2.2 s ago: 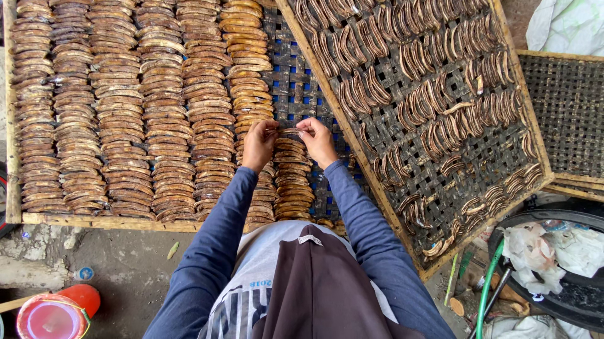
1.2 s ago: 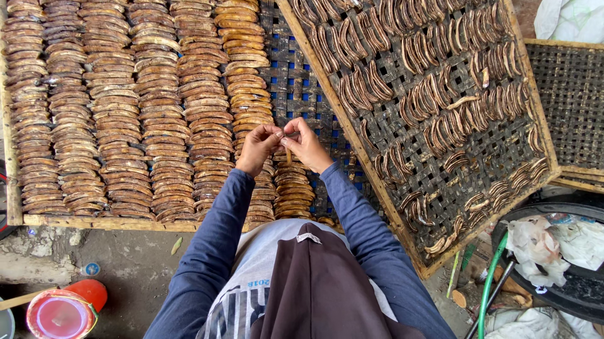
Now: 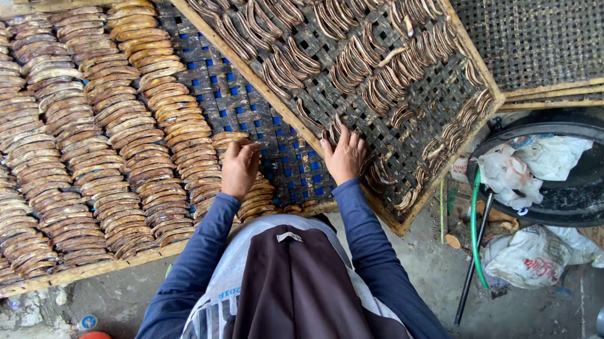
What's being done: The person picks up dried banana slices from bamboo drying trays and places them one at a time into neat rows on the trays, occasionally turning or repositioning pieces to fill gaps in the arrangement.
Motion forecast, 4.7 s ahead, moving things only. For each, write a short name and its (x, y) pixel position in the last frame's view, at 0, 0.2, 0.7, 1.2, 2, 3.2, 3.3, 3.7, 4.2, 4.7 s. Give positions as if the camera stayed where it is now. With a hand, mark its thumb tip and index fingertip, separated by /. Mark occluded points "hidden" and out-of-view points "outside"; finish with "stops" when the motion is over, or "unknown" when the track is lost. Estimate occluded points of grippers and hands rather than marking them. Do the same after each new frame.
bunch of dried banana slices: (332, 132) (330, 134) (353, 125) (278, 145) (274, 161) (262, 165) (261, 166) (262, 168) (257, 169) (253, 170)
left hand: (257, 153)/(256, 146) (272, 160)/(272, 154) (292, 161)/(292, 153) (276, 140)/(278, 141) (269, 146)/(278, 145) (260, 153)/(264, 149) (259, 153)/(263, 149) (259, 156)/(262, 152) (254, 156)/(257, 152) (249, 158)/(253, 154)
right hand: (324, 141)/(346, 125) (328, 140)/(337, 129) (348, 121)/(346, 114) (290, 149)/(286, 132) (326, 133)/(333, 126) (343, 110)/(345, 103) (342, 132)/(345, 122) (342, 150)/(345, 146) (362, 162)/(360, 158) (368, 169)/(379, 157)

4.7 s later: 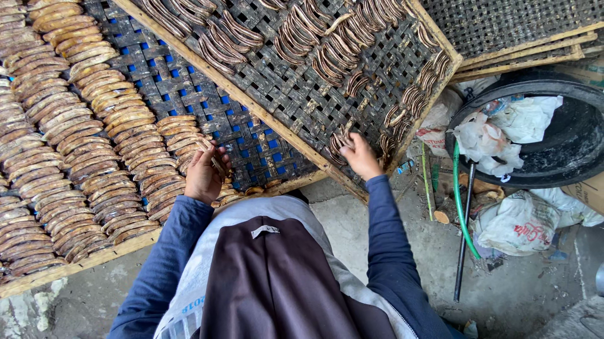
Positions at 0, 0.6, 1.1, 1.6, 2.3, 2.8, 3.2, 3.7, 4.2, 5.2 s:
bunch of dried banana slices: (213, 157) (219, 156) (218, 156) (248, 128) (225, 155) (234, 151) (276, 119) (288, 128) (313, 114) (312, 119)
left hand: (211, 148)/(215, 144) (216, 147)/(220, 144) (218, 146)/(222, 143) (240, 127)/(258, 124) (216, 138)/(226, 138) (229, 140)/(237, 143) (253, 109)/(274, 110) (244, 119)/(287, 113) (272, 110)/(302, 111) (322, 70)/(327, 53)
right hand: (339, 148)/(349, 135) (326, 156)/(342, 141) (360, 137)/(354, 135) (243, 132)/(254, 113) (344, 76)/(349, 65) (364, 86)/(371, 79) (285, 112)/(283, 104) (284, 128)/(286, 109) (312, 114)/(315, 97) (360, 74)/(370, 62)

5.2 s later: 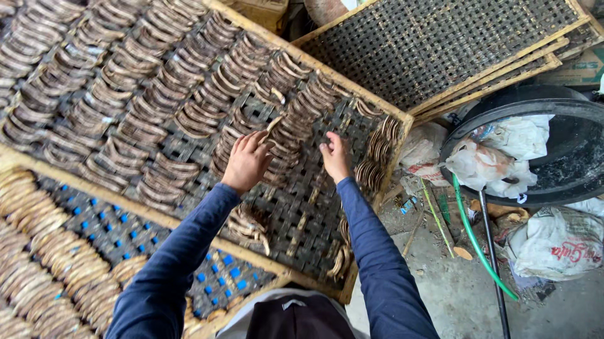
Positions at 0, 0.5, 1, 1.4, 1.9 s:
stack of dark curved banana slices: (316, 97) (327, 95) (323, 105) (309, 121) (296, 138)
left hand: (272, 158)/(274, 143) (323, 98)/(338, 78) (319, 102)/(325, 98) (302, 123)/(309, 116) (291, 141)/(298, 123)
right hand: (320, 143)/(326, 130) (326, 108)/(339, 95) (321, 120)/(326, 111) (305, 133)/(313, 122) (290, 147)/(297, 132)

